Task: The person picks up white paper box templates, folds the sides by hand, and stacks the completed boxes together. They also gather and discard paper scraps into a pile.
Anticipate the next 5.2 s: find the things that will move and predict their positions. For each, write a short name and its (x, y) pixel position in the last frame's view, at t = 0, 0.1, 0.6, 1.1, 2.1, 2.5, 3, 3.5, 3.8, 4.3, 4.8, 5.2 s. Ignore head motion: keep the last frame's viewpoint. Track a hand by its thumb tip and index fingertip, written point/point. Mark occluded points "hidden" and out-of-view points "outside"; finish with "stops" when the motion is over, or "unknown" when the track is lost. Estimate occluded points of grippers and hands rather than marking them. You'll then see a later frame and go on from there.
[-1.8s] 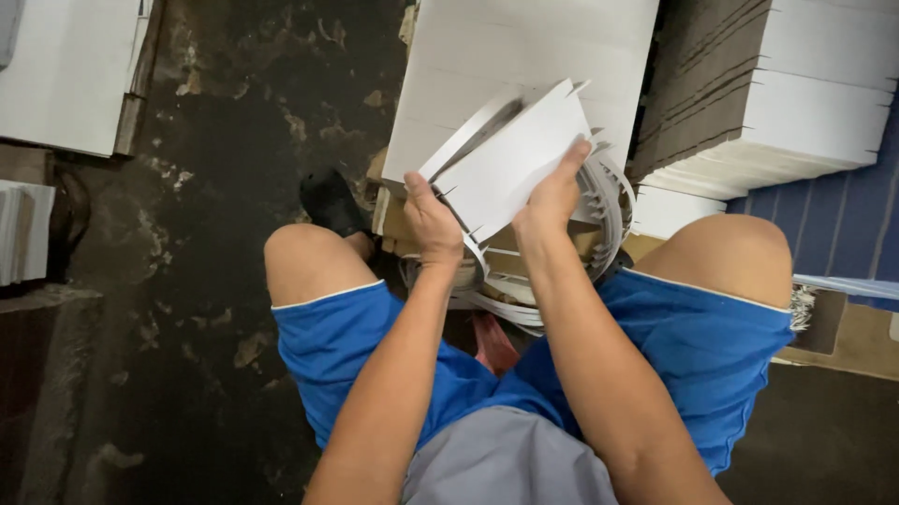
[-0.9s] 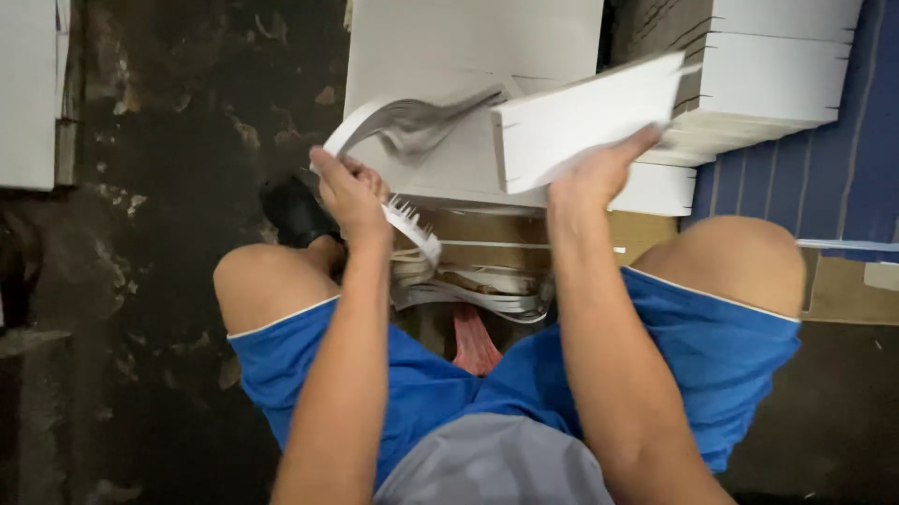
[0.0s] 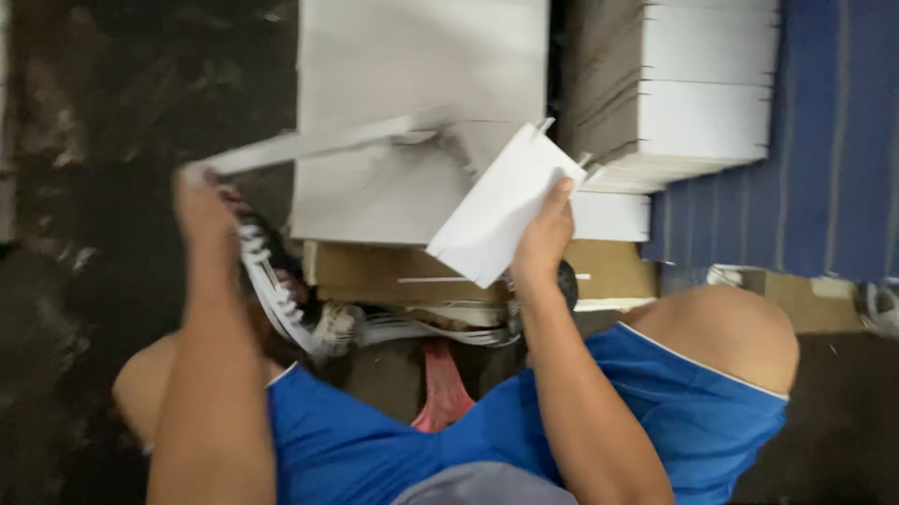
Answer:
small stack of white box templates: (503, 206) (508, 224) (487, 234) (481, 231) (450, 314) (453, 340) (448, 352) (453, 346) (450, 340) (453, 346) (461, 355) (465, 369)
bunch of white paper trim strips: (302, 224) (319, 250) (340, 248) (348, 233) (438, 268) stops
handful of tiny paper offcuts: (590, 174) (593, 189) (557, 184) (542, 179) (491, 247) (524, 276) hidden hidden hidden hidden hidden hidden
left hand: (208, 182)/(218, 183) (227, 210)/(234, 220) (242, 204)/(253, 207) (247, 218)/(264, 234) (448, 291)/(436, 267) (454, 331)/(449, 302) (451, 322)/(444, 301) (454, 330)/(451, 302) (451, 330)/(446, 301) (453, 340)/(453, 312) (465, 347)/(463, 316) (474, 348)/(464, 317)
right hand: (570, 192)/(543, 185) (564, 193)/(543, 184) (536, 194)/(519, 200) (518, 193)/(509, 202) (507, 244)/(485, 235) (534, 245)/(517, 260) (488, 301)/(490, 302) (493, 282)/(490, 290) (490, 276)/(489, 288) (545, 252)/(530, 263) (533, 268)/(514, 268) (470, 324)/(480, 315)

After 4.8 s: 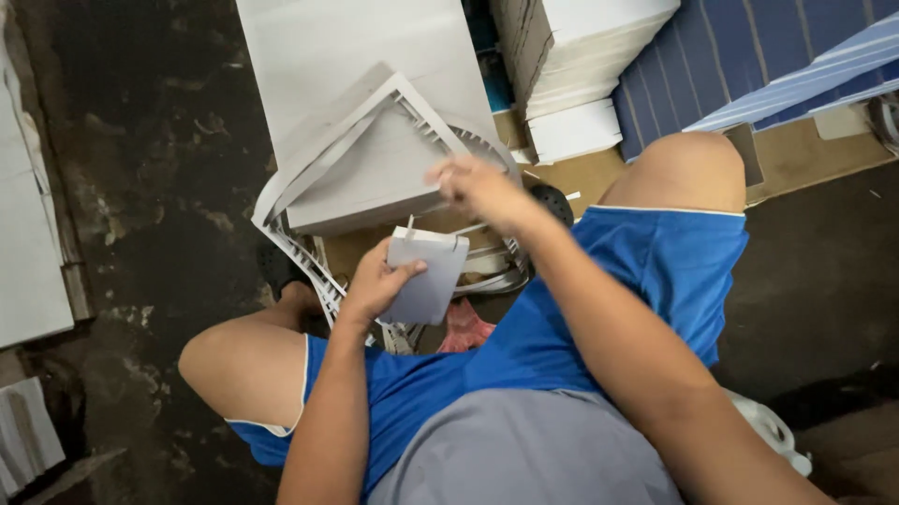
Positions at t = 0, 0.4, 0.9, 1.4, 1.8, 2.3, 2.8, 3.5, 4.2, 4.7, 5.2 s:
small stack of white box templates: (423, 276) (422, 282) (433, 277) (440, 266) (436, 269) (434, 269) (443, 265) (422, 252) (361, 208) (297, 161) (606, 115)
handful of tiny paper offcuts: hidden hidden hidden hidden (462, 173) hidden hidden (419, 218) (734, 230) hidden hidden
left hand: (422, 266)/(417, 243) (428, 264)/(416, 243) (431, 269)/(418, 254) (427, 279)/(416, 260) (420, 280)/(417, 260) (428, 275)/(418, 257) (417, 273)/(409, 241) (414, 255)/(404, 225) unknown
right hand: (446, 172)/(433, 180) (401, 234)/(419, 231) (415, 226)/(430, 237) (420, 227)/(433, 237) (464, 147)/(466, 167) (418, 234)/(422, 236) (418, 214)/(433, 216) (412, 204)/(425, 205) (769, 203)/(757, 201) (779, 204)/(781, 199) (605, 168)/(612, 143)

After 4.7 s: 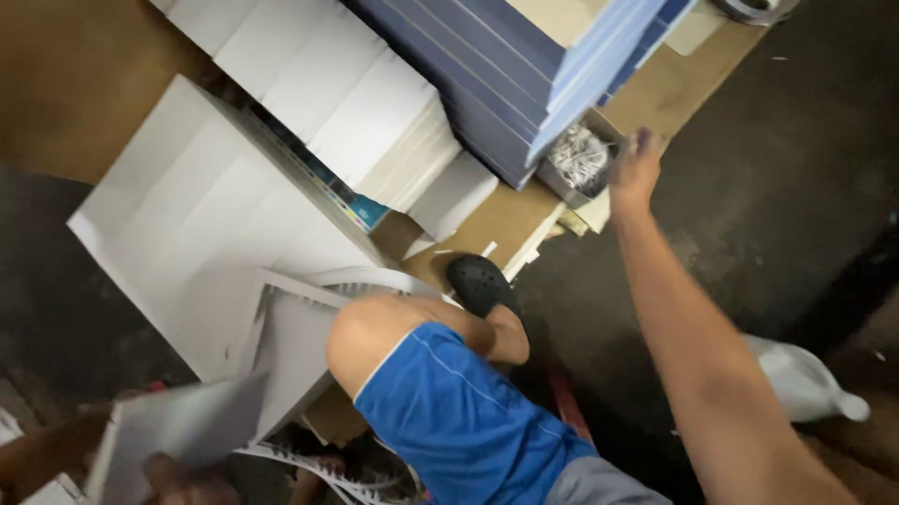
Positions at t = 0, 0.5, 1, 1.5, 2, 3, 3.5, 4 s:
small stack of white box templates: (180, 435) (374, 240) (493, 223) (493, 233) (502, 231) hidden hidden (485, 170)
bunch of white paper trim strips: (302, 365) (302, 365) (302, 365) (302, 365) (302, 365) (339, 382) (343, 390) (319, 354)
left hand: (190, 475)/(182, 468) (376, 227)/(378, 214) (428, 231)/(431, 244) (442, 230)/(423, 237) (452, 226)/(438, 234) (286, 438)/(307, 431) (289, 441)/(296, 442) (288, 401)/(305, 395)
right hand: (619, 146)/(621, 137) (426, 253)/(422, 224) (479, 230)/(475, 229) (465, 215)/(461, 219) (467, 203)/(462, 206) (344, 335)/(349, 291) (352, 325)/(353, 313) (346, 319)/(349, 304)

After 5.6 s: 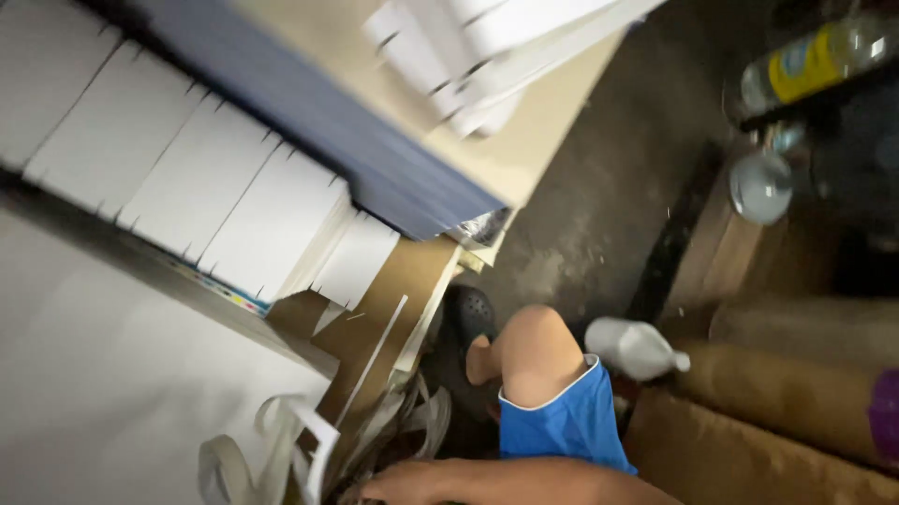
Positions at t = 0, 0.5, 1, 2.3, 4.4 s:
bunch of white paper trim strips: (302, 449) (420, 353) (587, 217) outside (214, 146)

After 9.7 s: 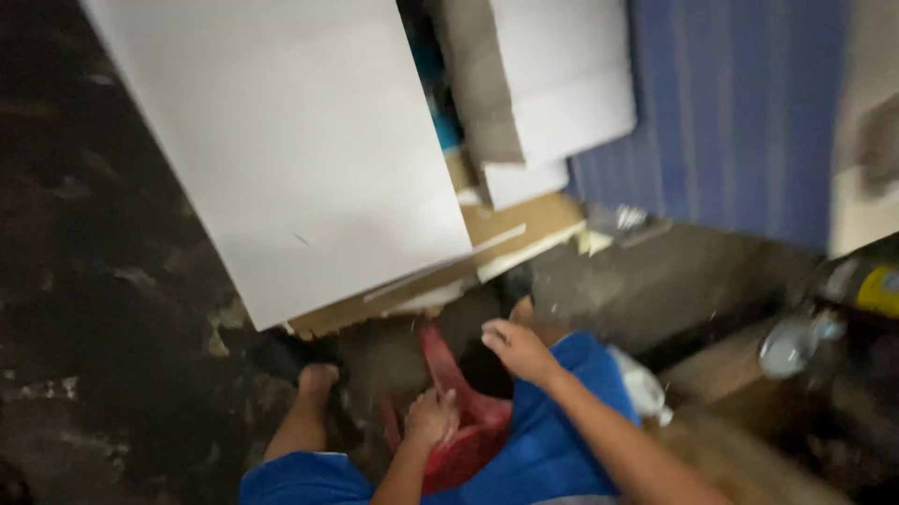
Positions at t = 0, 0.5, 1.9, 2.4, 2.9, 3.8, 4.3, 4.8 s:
red plastic stool: (457, 428) (439, 385) (432, 438) stops
tiny paper sliver: (301, 238) (301, 238) (301, 238) (301, 238) (301, 238) (301, 238) (301, 238) (261, 247)
left hand: (451, 391)/(439, 389) (441, 373)/(429, 387) (401, 320)/(398, 308) unknown
right hand: (485, 338)/(485, 329) (453, 314)/(456, 298) (457, 313)/(448, 305) unknown

